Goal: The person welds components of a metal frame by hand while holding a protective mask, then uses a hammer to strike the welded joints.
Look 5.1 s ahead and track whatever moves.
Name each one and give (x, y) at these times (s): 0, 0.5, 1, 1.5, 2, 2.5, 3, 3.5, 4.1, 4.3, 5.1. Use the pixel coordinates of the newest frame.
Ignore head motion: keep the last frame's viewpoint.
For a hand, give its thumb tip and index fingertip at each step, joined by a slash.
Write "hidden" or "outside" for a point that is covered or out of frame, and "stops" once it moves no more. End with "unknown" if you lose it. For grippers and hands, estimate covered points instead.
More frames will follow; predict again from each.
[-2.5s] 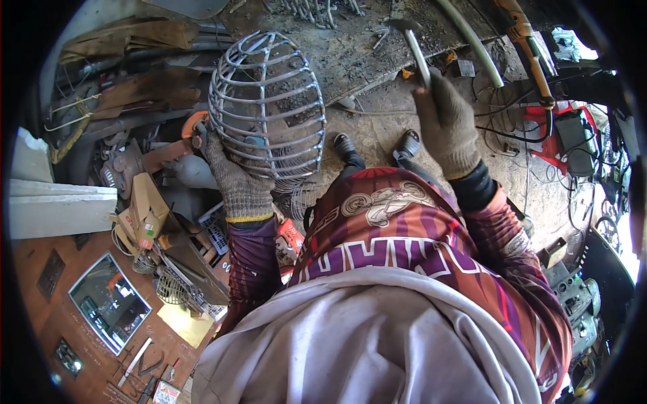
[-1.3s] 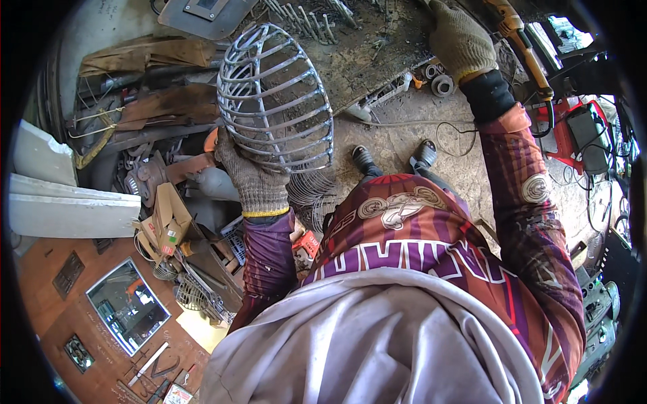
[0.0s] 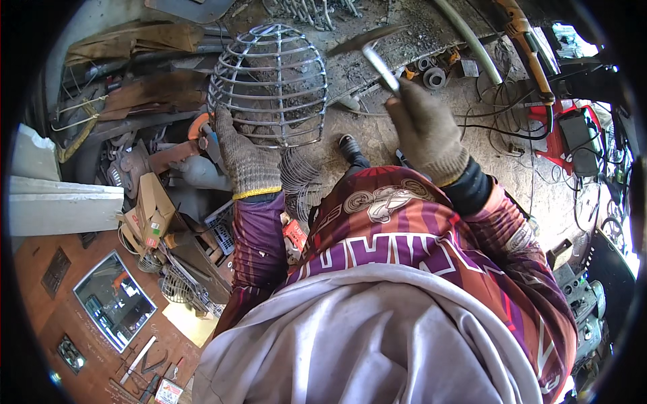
welded metal cage frame: (268, 87) (268, 86) (268, 87) (261, 91) (252, 93) (257, 88) (265, 76) (268, 73) (255, 74) (247, 72) (250, 72)
metal-handled chipping hammer: (378, 65) (377, 64) (379, 64) (445, 5) outside (432, 6) (440, 21) stops
left hand: (222, 106)/(235, 94) (222, 109)/(236, 99) (222, 111)/(236, 99) (206, 124)/(223, 107) (196, 133)/(208, 112) (198, 126)/(214, 109) (205, 107)/(224, 89) (204, 106)/(223, 86) (198, 108)/(209, 103) (193, 103)/(206, 103) (192, 103)/(204, 106)
right hand: (395, 104)/(396, 91) (391, 107)/(394, 89) (385, 109)/(388, 101) (447, 31)/(448, 14) (435, 13)/outside (440, 42)/(449, 16) (455, 111)/(468, 84) (448, 122)/(459, 95) (453, 127)/(461, 101) (454, 124)/(461, 99) (446, 121)/(451, 97)

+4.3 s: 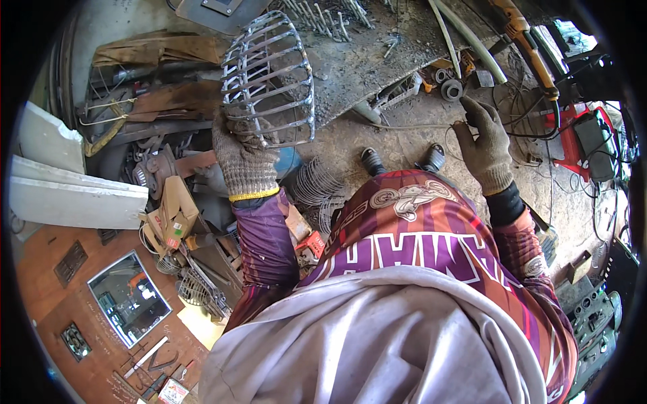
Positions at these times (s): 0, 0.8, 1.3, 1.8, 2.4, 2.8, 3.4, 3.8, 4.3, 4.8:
welded metal cage frame: (268, 80) (270, 80) (269, 86) (259, 88) (255, 90) (259, 92) (277, 97) (276, 98) (278, 103) (283, 105)
metal-handled chipping hammer: (443, 29) (443, 29) (443, 29) (443, 29) (443, 29) (443, 29) (443, 29) (443, 29) (443, 29) (441, 15)
left hand: (219, 106)/(231, 106) (218, 107)/(229, 109) (221, 113)/(230, 112) (215, 122)/(222, 119) (206, 125)/(212, 120) (199, 126)/(208, 110) (192, 114)/(205, 100) (197, 105)/(206, 97) (204, 110)/(214, 102) (226, 108)/(236, 99)
right hand: (463, 125)/(467, 100) (455, 122)/(458, 99) (453, 124)/(456, 102) (451, 124)/(454, 102) (450, 125)/(453, 103) (450, 125)/(453, 104) (448, 126)/(451, 105) (448, 127)/(452, 107) (444, 127)/(449, 108) (446, 44)/(462, 30)

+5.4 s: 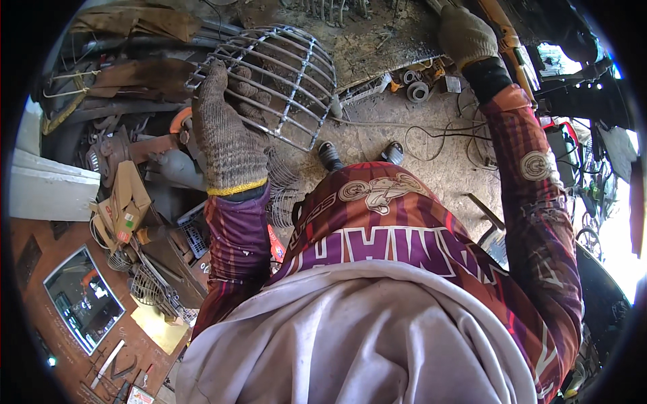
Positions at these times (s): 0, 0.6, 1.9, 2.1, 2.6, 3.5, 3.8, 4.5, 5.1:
welded metal cage frame: (268, 85) (266, 66) (265, 59) (267, 57) (265, 59) (267, 57) (266, 58) (279, 59) (275, 68)
metal-handled chipping hammer: (437, 6) (436, 72) (381, 97) (382, 96) (383, 89) (371, 109) (372, 109) (429, 95) (415, 97)
left hand: (217, 72)/(224, 67) (225, 54)/(233, 55) (241, 43)/(240, 45) (242, 43)/(241, 45) (239, 45)/(239, 47) (239, 42)/(240, 43) (235, 45)/(239, 46) (194, 46)/(206, 46) (185, 59)/(200, 54)
right hand: (448, 24)/(452, 21) (433, 100)/(430, 92) (392, 111)/(391, 97) (388, 109)/(388, 96) (394, 108)/(392, 96) (387, 111)/(385, 90) (389, 110)/(386, 90) (429, 117)/(430, 107) (421, 121)/(422, 109)

